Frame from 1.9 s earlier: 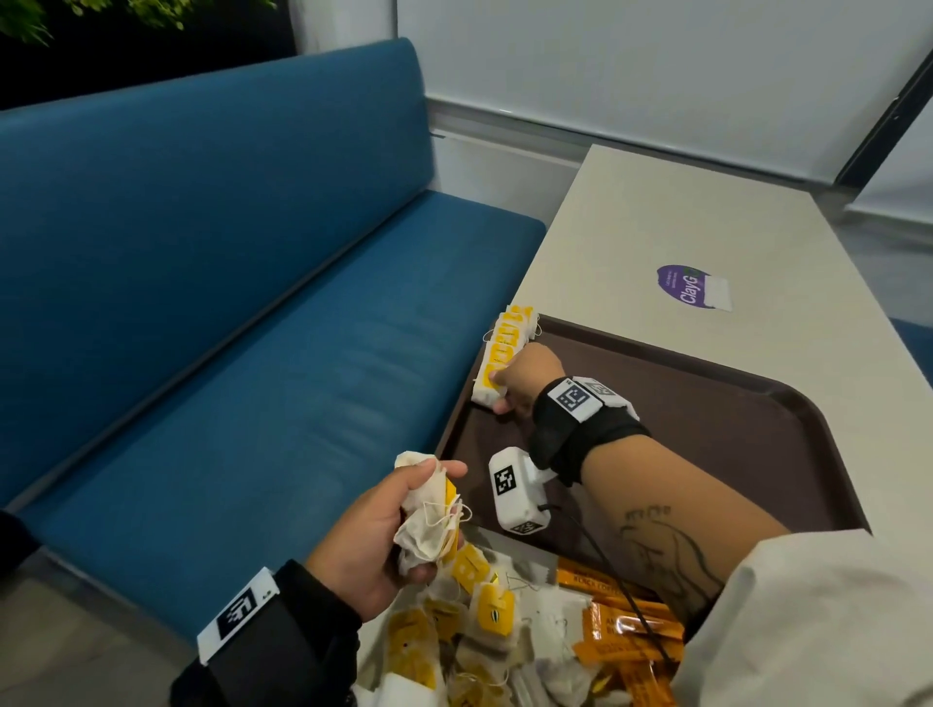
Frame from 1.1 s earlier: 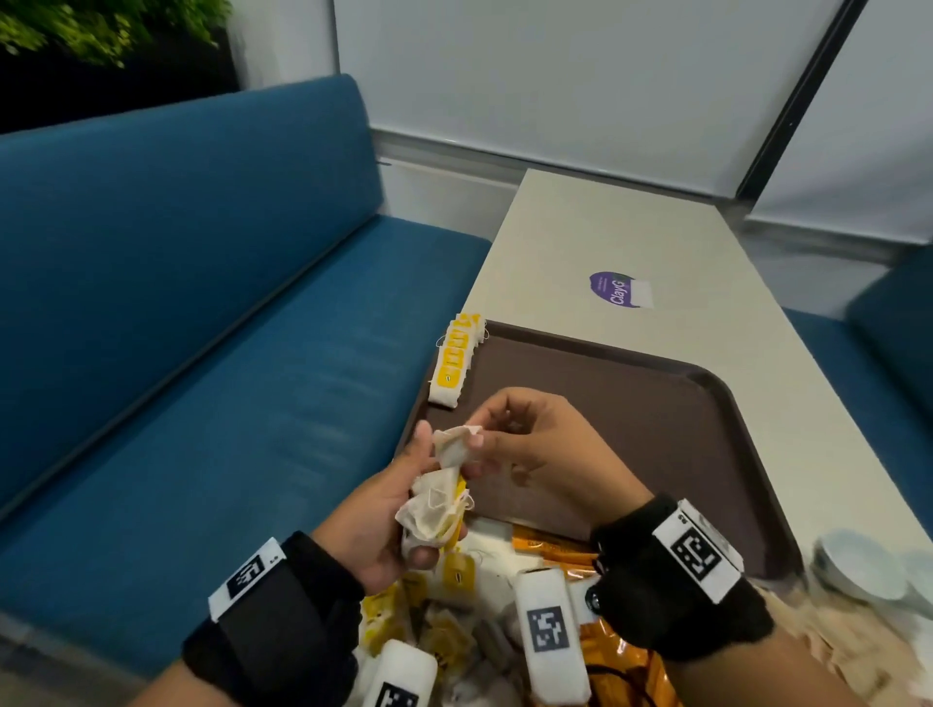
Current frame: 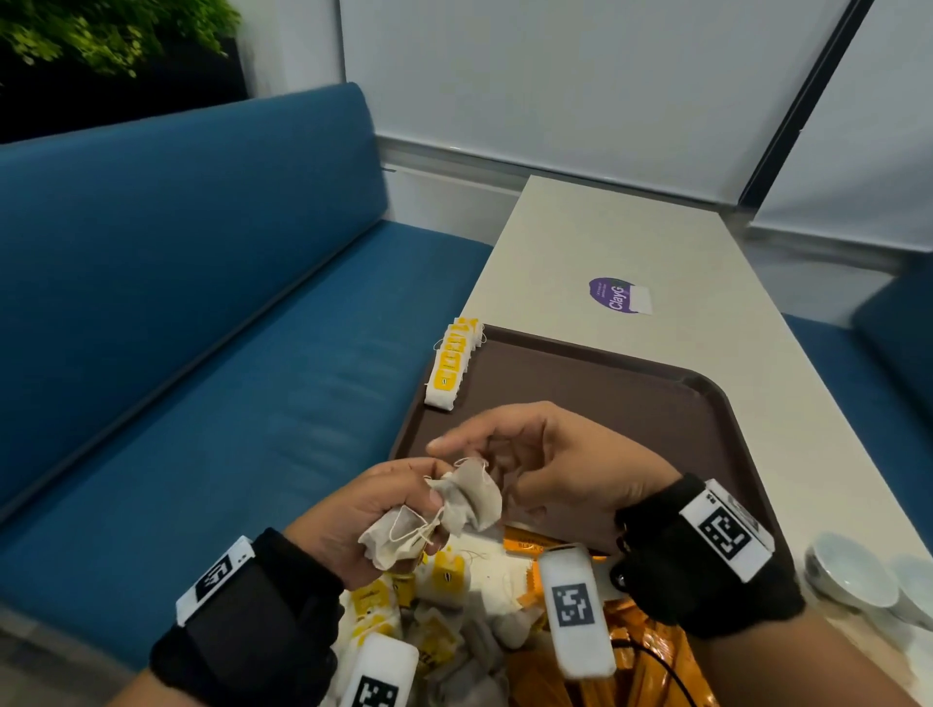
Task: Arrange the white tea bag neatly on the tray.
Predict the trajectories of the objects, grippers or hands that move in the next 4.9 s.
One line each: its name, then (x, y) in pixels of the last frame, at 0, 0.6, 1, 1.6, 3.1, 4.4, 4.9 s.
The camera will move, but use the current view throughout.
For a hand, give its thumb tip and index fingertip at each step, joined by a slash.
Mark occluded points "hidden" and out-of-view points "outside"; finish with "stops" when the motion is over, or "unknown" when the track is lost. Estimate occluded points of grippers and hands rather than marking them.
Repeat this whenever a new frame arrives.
bunch of white tea bags: (398, 535) (381, 507) (365, 507) (395, 487) (379, 479) (405, 509) (397, 505)
white tea bag with yellow tag: (472, 494) (465, 393) (439, 400) (433, 388) (433, 388) hidden hidden
white tea bag with yellow tag: hidden hidden hidden hidden (466, 385) (433, 398) hidden
white tea bag with yellow tag: hidden hidden hidden hidden hidden (402, 477) (442, 415)
left hand: (437, 522)/(464, 493) (406, 458)/(434, 473) (386, 463)/(416, 473) (407, 434)/(432, 451) (392, 453)/(423, 442) (427, 465)/(446, 472) (410, 474)/(428, 475)
right hand: (504, 498)/(428, 451) (464, 382)/(466, 383) (445, 389)/(447, 386) (416, 412)/(436, 410) (474, 387)/(470, 379) (412, 484)/(420, 466) (445, 410)/(446, 402)

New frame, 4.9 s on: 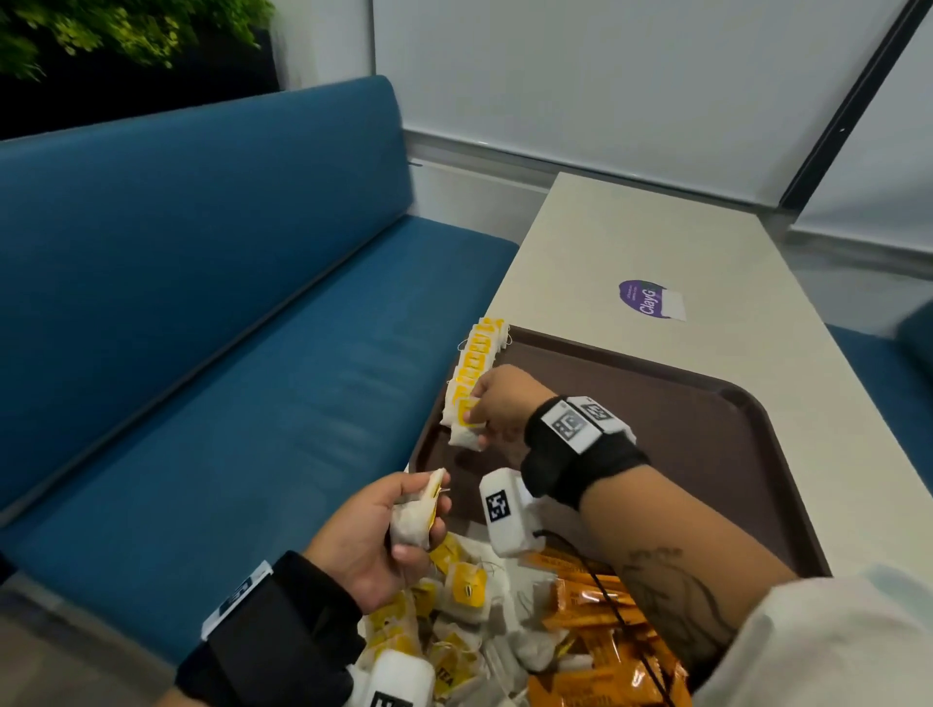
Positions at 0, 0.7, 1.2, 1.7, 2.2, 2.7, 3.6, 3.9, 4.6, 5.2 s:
white tea bag with yellow tag: hidden hidden (434, 514) (436, 495) (466, 423) (453, 421) hidden hidden hidden hidden
white tea bag with yellow tag: hidden hidden hidden hidden (406, 475) (403, 484) (440, 462) (478, 394) (450, 434) (453, 434)
left hand: (433, 481)/(452, 483) (418, 478)/(435, 488) (432, 458)/(463, 483) (426, 455)/(460, 466) (398, 456)/(394, 473) (402, 470)/(397, 477) (426, 451)/(413, 459) (393, 453)/(380, 452) (431, 523)/(440, 496) (426, 622)/(424, 531)
right hand: (469, 414)/(470, 406) (464, 398)/(478, 388) (438, 489)/(456, 452) (428, 518)/(450, 500) (477, 439)/(483, 419) (454, 428)/(464, 421) (437, 457)/(451, 455) (483, 384)/(497, 387) (453, 422)/(453, 422) (452, 661)/(430, 516)

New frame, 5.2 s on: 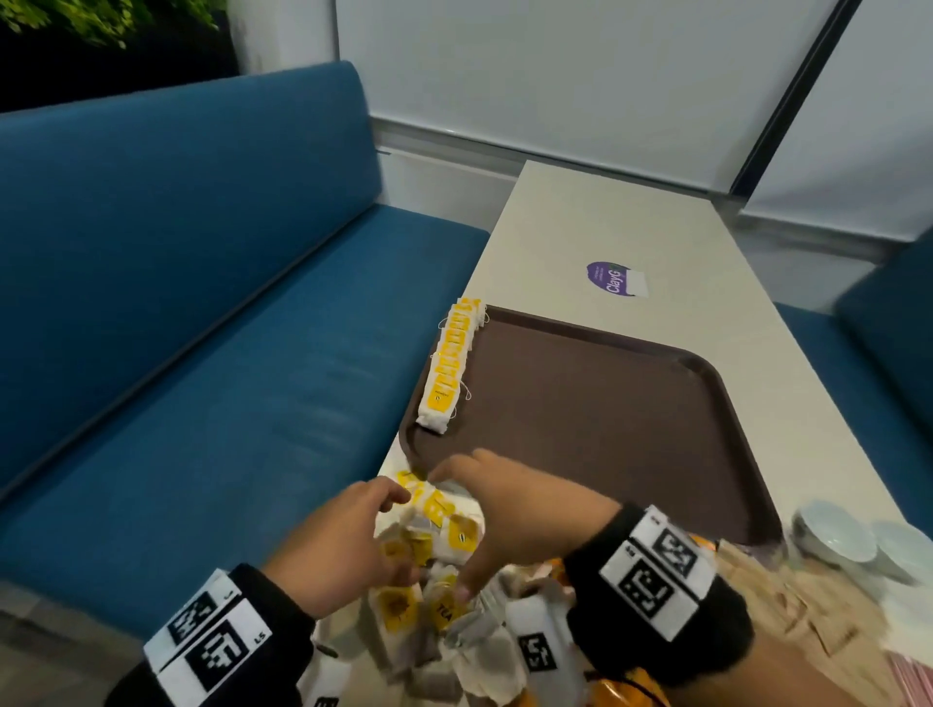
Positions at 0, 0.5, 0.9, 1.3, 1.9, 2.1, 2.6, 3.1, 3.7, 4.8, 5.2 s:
bunch of white tea bags with yellow tags: (436, 528) (427, 566) (456, 531) (542, 467) (505, 428) (488, 443) (425, 447) (371, 463) (371, 462) (408, 493) (404, 497)
white tea bag with yellow tag: hidden hidden hidden hidden hidden (523, 431) (518, 388) (437, 411) (436, 399) (440, 391) hidden
white tea bag with yellow tag: hidden hidden hidden hidden hidden hidden hidden (392, 429) (392, 428) (432, 437) (441, 413)
left hand: (424, 568)/(417, 489) (409, 621)/(423, 525) (418, 590)/(427, 526) (565, 491)/(510, 359) (522, 416)/(524, 412) (505, 409)/(519, 418) (448, 420)/(448, 416) (387, 445)/(385, 448) (388, 441)/(387, 442) (458, 468)/(437, 455) (426, 449)/(427, 452)
right hand: (451, 593)/(423, 473) (448, 587)/(426, 526) (481, 544)/(463, 505) (536, 506)/(536, 458) (491, 464)/(499, 362) (531, 438)/(532, 376) (521, 390)/(540, 387) (444, 413)/(447, 403) (438, 410)/(447, 391) (431, 456)/(425, 427) (451, 406)/(455, 413)

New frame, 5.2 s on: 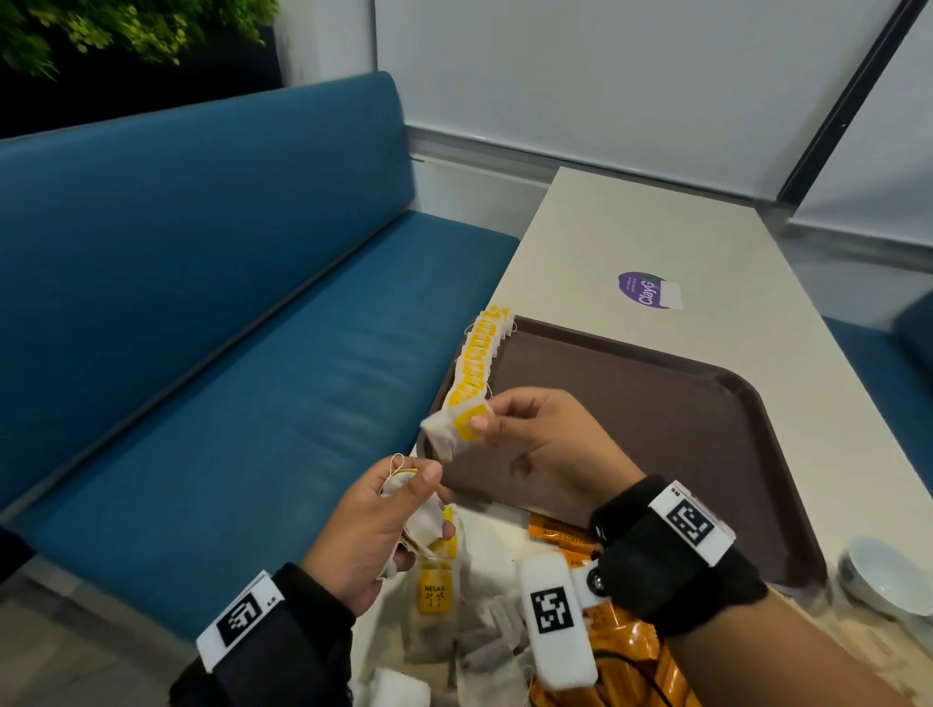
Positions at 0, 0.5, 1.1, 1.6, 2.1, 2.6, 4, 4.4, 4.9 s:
bunch of white tea bags with yellow tags: (417, 512) (429, 525) (448, 534) (462, 552) (437, 522) (430, 529) (414, 534) (421, 524) (434, 531)
white tea bag with yellow tag: hidden hidden hidden (483, 503) (457, 494) (457, 466) (451, 434) stops
left hand: (440, 465)/(442, 467) (458, 489)/(456, 487) (478, 529)/(487, 464) (500, 546)/(508, 463) (450, 458)/(478, 460) (457, 490)/(467, 500) (438, 488)/(454, 486) (437, 468)/(463, 469) (460, 486)/(472, 487)
right hand: (468, 421)/(472, 429) (460, 421)/(462, 417) (456, 440)/(463, 441) (479, 510)/(482, 494) (446, 477)/(457, 434) (467, 449)/(450, 443) (472, 427)/(473, 423) (460, 436)/(465, 437) (454, 483)/(462, 470)

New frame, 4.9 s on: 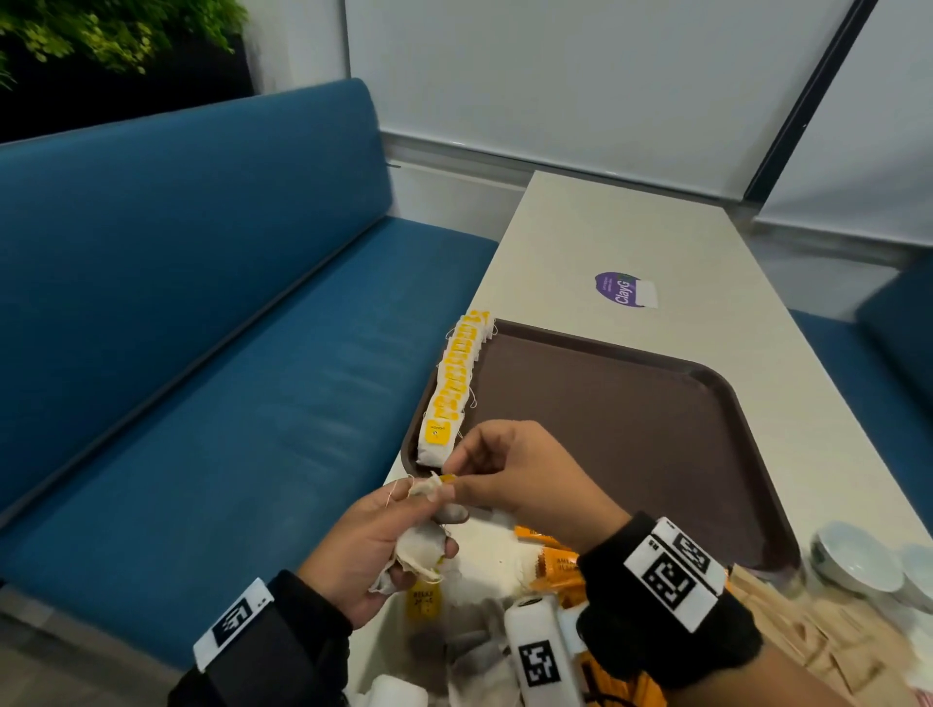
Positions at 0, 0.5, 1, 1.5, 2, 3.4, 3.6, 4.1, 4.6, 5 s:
bunch of white tea bags with yellow tags: (420, 536) (408, 529) (393, 530) (391, 527) (397, 510) (487, 453) (476, 424) (449, 417) (448, 423) (477, 438)
white tea bag with yellow tag: (442, 494) (444, 474) (449, 449) (438, 455) (437, 445) stops
white tea bag with yellow tag: hidden hidden hidden hidden hidden (512, 404) (515, 353) (498, 324) stops
left hand: (445, 491)/(457, 491) (438, 488)/(436, 483) (415, 487)/(420, 476) (409, 479)/(414, 471) (414, 447)/(427, 460) (514, 419)/(517, 414) (496, 391)/(496, 389) (451, 398)/(464, 388) (461, 395)/(468, 403) (454, 369)/(512, 396)
right hand: (438, 488)/(446, 475) (442, 474)/(455, 473) (444, 441)/(444, 432) (445, 456)/(460, 425) (433, 461)/(446, 430) (517, 413)/(524, 417) (525, 355)/(528, 363) (509, 327)/(506, 326) (498, 332)/(500, 331) (457, 425)/(471, 401)

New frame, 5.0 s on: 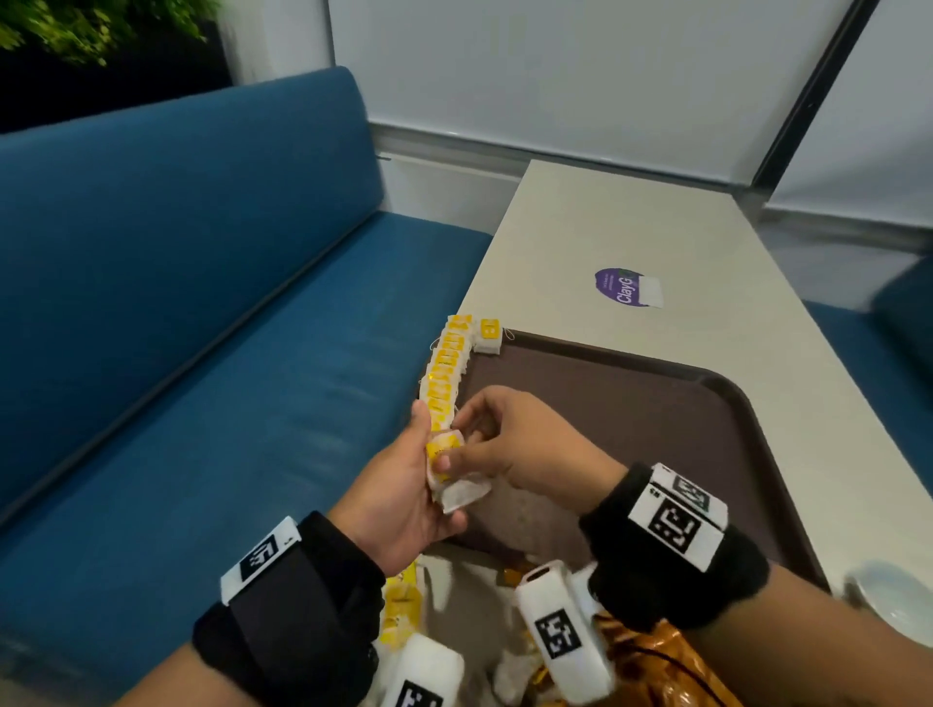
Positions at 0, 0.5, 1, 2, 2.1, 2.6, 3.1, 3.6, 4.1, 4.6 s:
white tea bag with yellow tag: (446, 456) (482, 383) (484, 337) (482, 338) (482, 338) (482, 338) (482, 338) hidden hidden hidden
white tea bag with yellow tag: hidden (441, 467) (426, 471) (460, 481) (464, 484) (469, 437) (512, 355) (482, 345) (474, 352) (474, 352)
left hand: (428, 397)/(496, 427) (454, 467)/(468, 435) (429, 477)/(457, 441) (479, 490)/(483, 448) (481, 483)/(484, 450) (471, 447)/(457, 453) (412, 483)/(426, 462) (381, 504)/(391, 484) (374, 516)/(380, 492) (329, 569)/(343, 550)
right hand: (432, 464)/(449, 432) (491, 373)/(494, 377) (495, 320)/(493, 323) (464, 477)/(478, 467) (473, 476)/(484, 468) (460, 454)/(469, 446) (519, 352)/(518, 351) (482, 350)/(484, 334) (400, 535)/(400, 468) outside/(374, 558)

